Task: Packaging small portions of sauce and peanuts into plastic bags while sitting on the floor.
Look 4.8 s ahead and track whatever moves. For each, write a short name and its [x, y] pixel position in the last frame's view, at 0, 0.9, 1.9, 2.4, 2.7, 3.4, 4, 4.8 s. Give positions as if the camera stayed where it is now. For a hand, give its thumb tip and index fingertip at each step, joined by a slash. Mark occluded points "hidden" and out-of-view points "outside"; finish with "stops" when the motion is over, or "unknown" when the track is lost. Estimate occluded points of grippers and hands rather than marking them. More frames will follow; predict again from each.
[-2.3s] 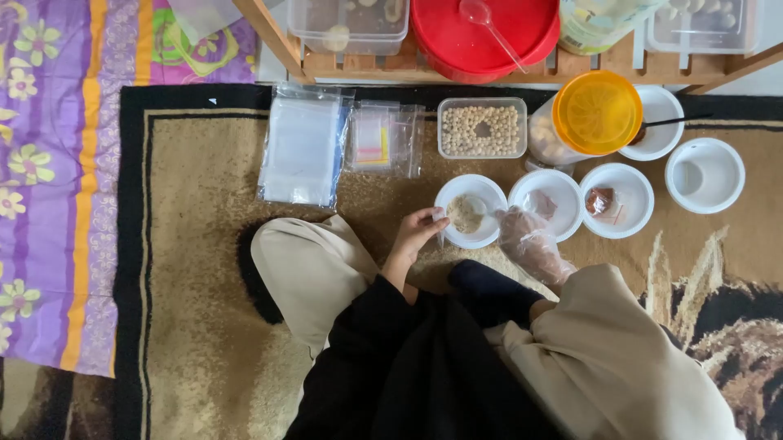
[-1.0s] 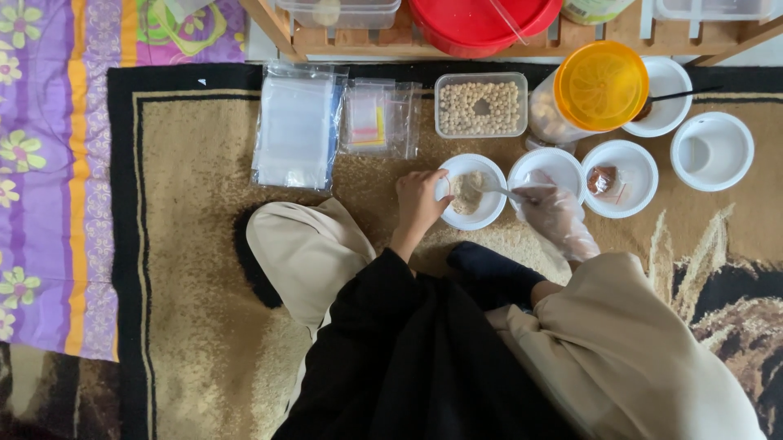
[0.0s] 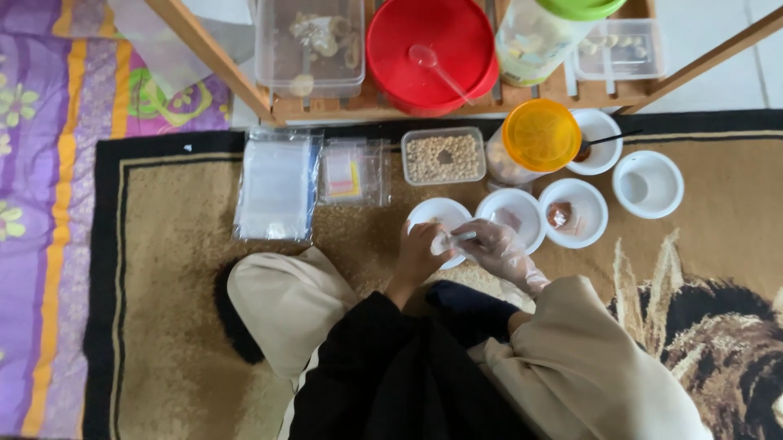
white plastic spoon: [462, 236] [463, 216] [469, 221] [473, 218] [459, 231] [466, 213] [452, 224] [465, 221]
small zip bag of beige powder: [440, 243] [398, 233] [416, 234] [436, 226] [438, 231] [420, 230] [406, 235] [407, 214]
left hand: [456, 251]/[444, 228] [417, 238]/[398, 216] [425, 241]/[418, 221] [440, 239]/[436, 215] [449, 235]/[444, 212] [438, 233]/[422, 210] [427, 237]/[407, 218] [411, 222]/[409, 195]
right hand: [457, 243]/[453, 230] [478, 211]/[479, 216] [485, 211]/[486, 214] [494, 210]/[498, 214] [457, 234]/[450, 224] [490, 205]/[486, 210] [470, 213]/[468, 215] [485, 211]/[487, 213]

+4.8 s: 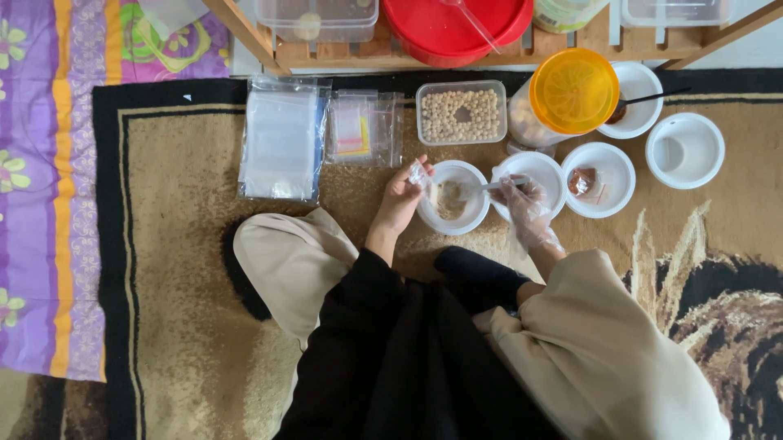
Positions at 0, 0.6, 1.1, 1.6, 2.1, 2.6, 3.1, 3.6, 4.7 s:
white plastic spoon: [481, 188] [482, 189] [489, 182] [474, 193] [476, 199] [472, 190] [459, 223] stops
small zip bag of beige powder: [420, 178] [427, 186] [434, 194] [447, 197] [449, 196] [423, 190] [431, 191] [449, 195] [444, 205]
left hand: [424, 188]/[422, 157] [446, 197]/[433, 167] [441, 203]/[440, 176] [464, 207]/[453, 179] [465, 204]/[451, 174] [439, 200]/[424, 169] [431, 198]/[440, 178] [461, 215]/[467, 204] [450, 204]/[448, 199]
right hand: [503, 178]/[504, 180] [498, 179]/[500, 180] [523, 171]/[524, 174] [486, 189]/[485, 184] [488, 203]/[488, 198] [486, 193]/[485, 187] [493, 216]/[468, 193] [453, 207]/[450, 200] [463, 202]/[470, 200]

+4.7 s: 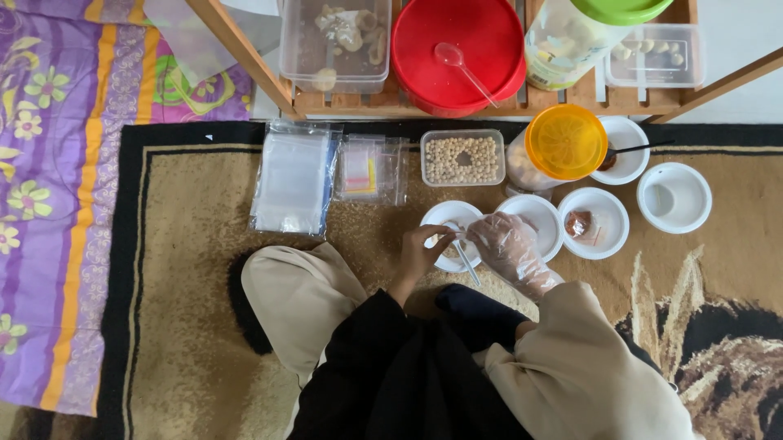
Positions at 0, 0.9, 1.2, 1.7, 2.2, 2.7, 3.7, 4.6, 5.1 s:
small zip bag of beige powder: [450, 237] [448, 232] [449, 236] [449, 240] [451, 243] [453, 235] [459, 217] [588, 115] [573, 147]
left hand: [456, 236]/[455, 231] [451, 227]/[452, 225] [454, 229]/[455, 230] [448, 233]/[447, 234] [450, 232]/[449, 235] [452, 230]/[453, 231] [445, 226]/[441, 218] [420, 211]/[425, 210] [421, 212]/[424, 208]
right hand: [469, 235]/[475, 233] [455, 231]/[461, 222] [454, 234]/[462, 229] [459, 239]/[467, 234] [460, 232]/[465, 231] [462, 232]/[466, 226] [467, 216]/[468, 211] [584, 132]/[586, 129] [647, 159]/[649, 158]

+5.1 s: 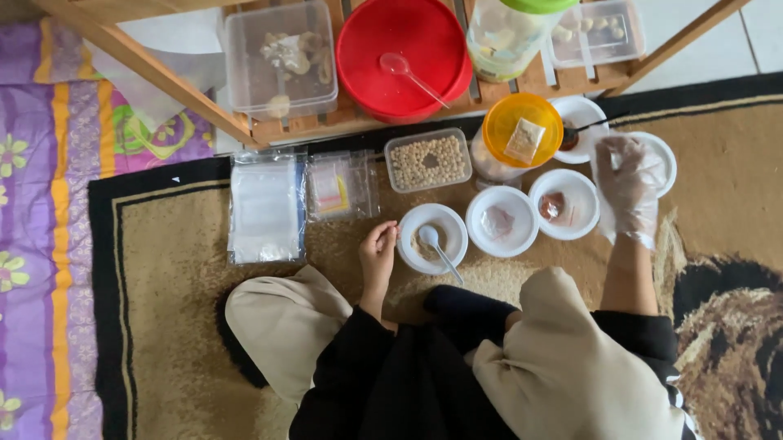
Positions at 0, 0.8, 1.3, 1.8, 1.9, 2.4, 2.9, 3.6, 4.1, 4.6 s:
small packet of red-brown sauce: [553, 205] [552, 205] [576, 205] [551, 168] [543, 138] [521, 136] stops
small empty clear zip bag: hidden hidden hidden hidden hidden hidden hidden hidden [314, 187] [365, 217]
pack of small zip bags: [341, 186] [341, 186] [341, 186] [341, 186] [341, 186] [341, 186] [341, 186] [348, 190] [326, 191] [335, 194]
left hand: [393, 229]/[396, 223] [398, 230]/[400, 224] [394, 232]/[397, 227] [393, 231]/[397, 226] [392, 232]/[396, 226] [382, 226]/[388, 231] [350, 223]/[340, 215] [367, 212]/[351, 200] [332, 191]/[283, 180] [397, 229]/[351, 192]
right hand: [601, 144]/[604, 141] [553, 205]/[576, 191] [598, 204]/[577, 193] [569, 158]/[563, 156] [558, 132]/[555, 131] [581, 109]/[574, 104] [412, 204]/[404, 195] [350, 169]/[346, 151] [323, 186]/[325, 186] [371, 207]/[368, 197]

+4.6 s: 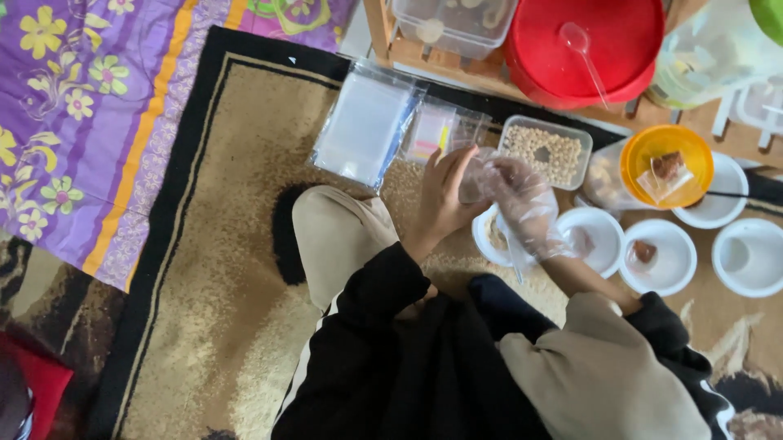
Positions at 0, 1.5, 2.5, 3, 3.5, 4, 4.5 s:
small empty clear zip bag: [477, 175] [502, 231] [500, 228] [503, 225] [501, 223] [501, 222] [478, 221]
left hand: [498, 201]/[476, 145] [500, 227]/[499, 221] [496, 231]/[495, 222] [499, 235]/[496, 220] [499, 232]/[495, 223] [495, 230]/[489, 220] [497, 232]/[488, 223]
right hand: [494, 168]/[493, 157] [491, 240]/[500, 232] [494, 233]/[493, 227] [507, 230]/[506, 218] [508, 232]/[505, 224] [501, 232]/[501, 224] [497, 246]/[496, 226]

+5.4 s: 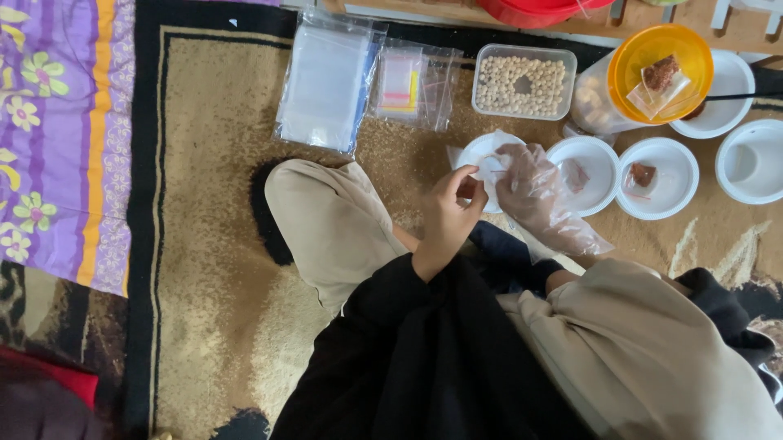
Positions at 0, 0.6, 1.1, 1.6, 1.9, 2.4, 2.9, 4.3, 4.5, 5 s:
small empty clear zip bag: [471, 167] [474, 187] [453, 216] [450, 231] [446, 220] [439, 212] [440, 213] [372, 154] stops
round red lid: [548, 6] [548, 6] [548, 6] [548, 6] [548, 6] [548, 6] [548, 6] outside outside outside
left hand: [480, 183]/[479, 168] [508, 211]/[498, 157] [478, 190]/[495, 181] [483, 199]/[499, 208] [470, 185]/[504, 198] [459, 179]/[478, 204] [478, 199]/[492, 186] [376, 117]/[384, 112] [376, 114]/[384, 110] [383, 115]/[388, 111]
right hand: [506, 177]/[499, 152] [495, 179]/[495, 177] [501, 184]/[496, 176] [479, 229]/[496, 216] [480, 219]/[491, 212] [469, 222]/[464, 219] [468, 225]/[469, 209] outside outside outside

